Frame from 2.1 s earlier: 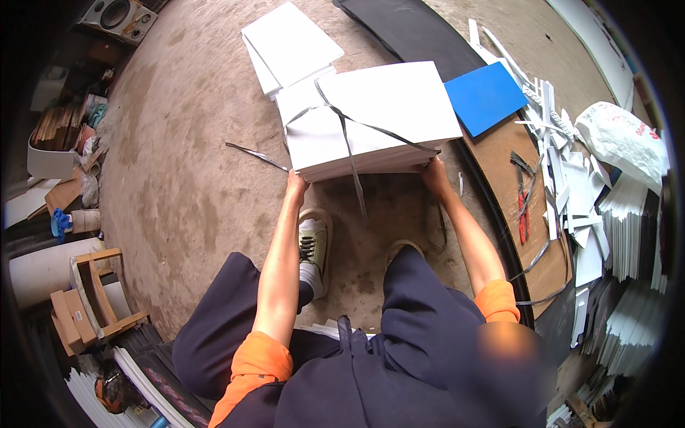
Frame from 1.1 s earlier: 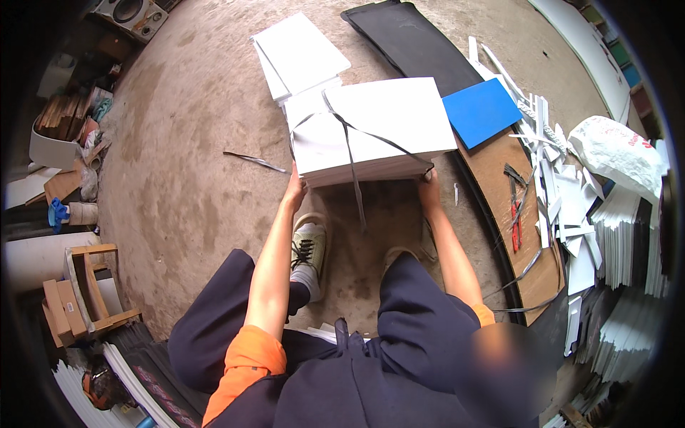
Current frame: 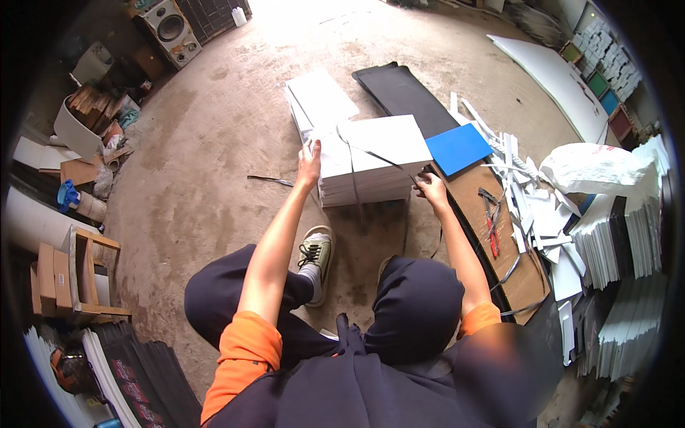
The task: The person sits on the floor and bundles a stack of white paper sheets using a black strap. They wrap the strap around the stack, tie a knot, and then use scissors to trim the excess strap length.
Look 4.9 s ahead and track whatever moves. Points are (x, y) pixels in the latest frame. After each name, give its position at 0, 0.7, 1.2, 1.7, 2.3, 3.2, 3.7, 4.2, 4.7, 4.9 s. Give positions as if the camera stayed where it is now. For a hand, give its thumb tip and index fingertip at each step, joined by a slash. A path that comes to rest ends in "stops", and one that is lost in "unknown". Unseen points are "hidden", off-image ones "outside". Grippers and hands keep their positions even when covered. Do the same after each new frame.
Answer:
black strap: (350, 148) (359, 140) (358, 131) (342, 129) (343, 123) (337, 128) (344, 128) (351, 139) (381, 143) (381, 141)
left hand: (319, 141)/(307, 140) (369, 161)/(356, 156) (362, 148)/(345, 146) (321, 145)/(310, 148) (299, 151)/(320, 158) (308, 141)/(301, 144) (318, 140)/(309, 125) (338, 132)/(331, 125) (367, 128)/(375, 124) (361, 130)/(363, 134)
right hand: (420, 182)/(420, 174) (440, 159)/(442, 151) (424, 146)/(420, 150) (419, 152)/(418, 154) (426, 154)/(411, 161) (430, 155)/(436, 140) (373, 149)/(378, 132) (350, 154)/(363, 134) (378, 152)/(383, 150) (379, 143)/(380, 147)

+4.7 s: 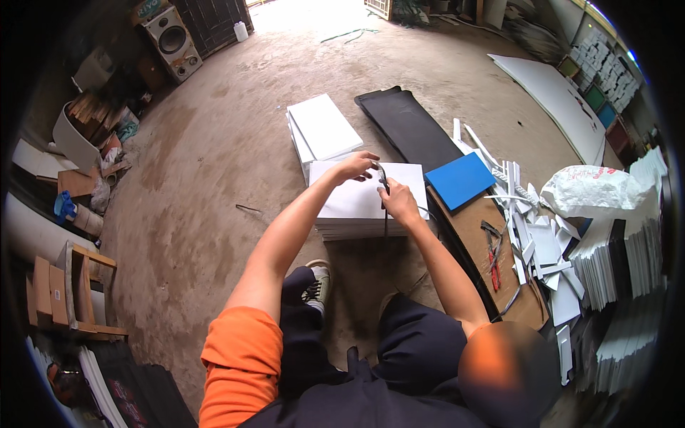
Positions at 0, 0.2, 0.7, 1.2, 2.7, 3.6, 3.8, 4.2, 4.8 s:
black strap: (383, 180) (384, 178) (372, 180) (370, 182) (373, 186) (370, 184) (372, 184) (371, 191) (367, 189)
left hand: (369, 164)/(378, 159) (364, 168)/(365, 171) (305, 133)/(313, 140) (352, 180)/(342, 171) (341, 171)/(330, 175) (316, 173)/(307, 182) (296, 173)/(288, 185) (297, 186)/(291, 195) (302, 195)/(308, 197)
right hand: (380, 190)/(385, 187) (382, 182)/(383, 185) (382, 179)/(388, 178) (379, 183)/(381, 187) (405, 170)/(416, 178) (416, 178)/(424, 187) (430, 180)/(439, 191) (431, 191)/(432, 205) (422, 189)/(415, 198)

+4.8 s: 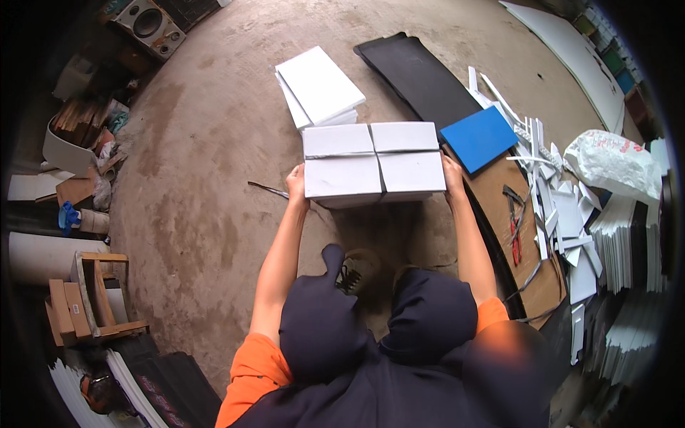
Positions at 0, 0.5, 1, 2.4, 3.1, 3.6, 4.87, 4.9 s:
thick stack of white sheets with a patterned face: (374, 164) (374, 164) (376, 168) (376, 174) (374, 172) (378, 198) stops
black strap: (377, 153) (379, 159) (378, 162) (383, 169) (383, 168) (375, 192) (378, 182) (378, 182)
left hand: (303, 164)/(311, 165) (313, 202)/(317, 201) (320, 199)/(323, 199) (303, 200)/(310, 203) (330, 223)/(327, 225) (319, 195)/(322, 201) (364, 172)/(355, 173) (367, 173)/(357, 173)
right hand: (441, 152)/(432, 162) (431, 190)/(427, 191) (433, 197)/(426, 197) (454, 184)/(450, 185) (432, 212)/(435, 213) (445, 193)/(447, 204) (410, 168)/(417, 176) (409, 170)/(415, 179)

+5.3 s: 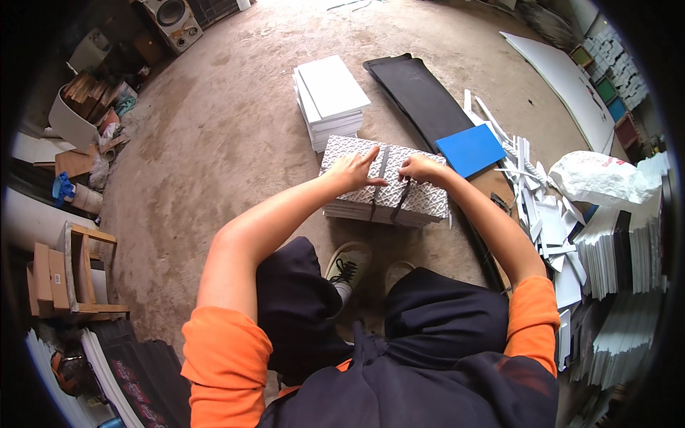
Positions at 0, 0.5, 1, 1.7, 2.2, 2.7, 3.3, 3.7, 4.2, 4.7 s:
left hand: (385, 186)/(368, 157) (382, 188)/(368, 172) (378, 186)/(367, 175) (380, 189)/(365, 180) (375, 197)/(363, 187) (375, 197)/(364, 188) (378, 189)/(365, 184) (374, 184)/(369, 182) (377, 171)/(364, 171) (374, 135)/(375, 146)
right hand: (398, 173)/(399, 179) (397, 173)/(394, 168) (391, 174)/(392, 171) (388, 177)/(392, 171) (389, 179)/(393, 171) (390, 179)/(393, 172) (383, 169)/(385, 167) (382, 168)/(384, 166) (380, 166)/(381, 164) (386, 164)/(388, 152)

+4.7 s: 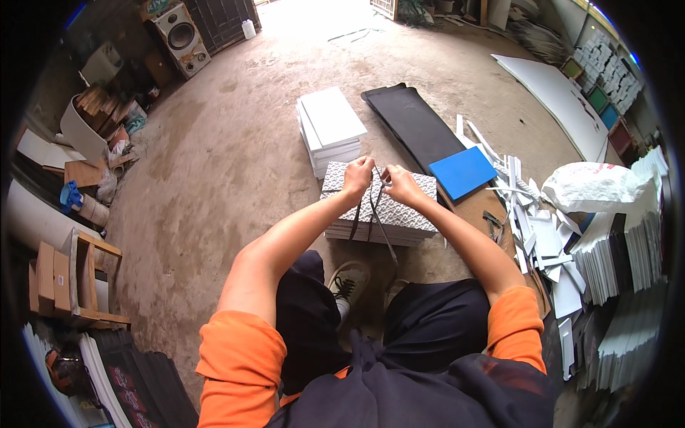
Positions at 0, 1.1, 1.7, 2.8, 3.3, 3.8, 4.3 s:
black strap: (378, 192) (388, 190) (391, 189) (379, 178) (386, 190) stops
left hand: (372, 161)/(373, 171) (347, 183)/(347, 180) (378, 179)/(379, 174) (355, 139)/(363, 141) (386, 159)/(383, 164) (370, 172)/(368, 175) (383, 184)/(382, 180)
right hand: (383, 188)/(385, 178) (427, 152)/(426, 145) (462, 135)/(458, 139) (368, 164)/(370, 154) (417, 161)/(415, 158) (455, 153)/(446, 163) (455, 161)/(449, 163)

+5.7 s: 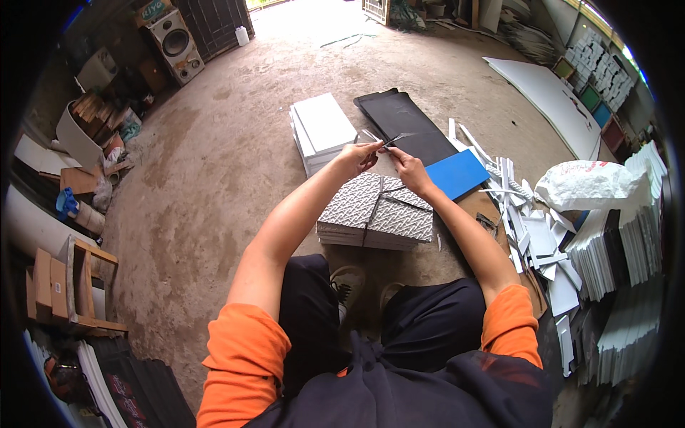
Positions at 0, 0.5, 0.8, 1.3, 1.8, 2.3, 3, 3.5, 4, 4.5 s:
left hand: (381, 143)/(381, 148) (392, 154)/(384, 152) (390, 153)/(382, 153) (349, 152)/(342, 152) (363, 200)/(358, 183) (378, 195)/(376, 181) (382, 183)/(379, 179) (374, 186)/(372, 181) (361, 188)/(366, 180) (356, 193)/(358, 189)
right hand: (393, 156)/(388, 148) (404, 148)/(403, 139) (401, 155)/(394, 146) (428, 161)/(426, 176) (420, 178)/(423, 183) (437, 167)/(429, 171) (403, 177)/(396, 181) (392, 180)/(385, 184) (388, 188)/(383, 185) (381, 202)/(374, 197)

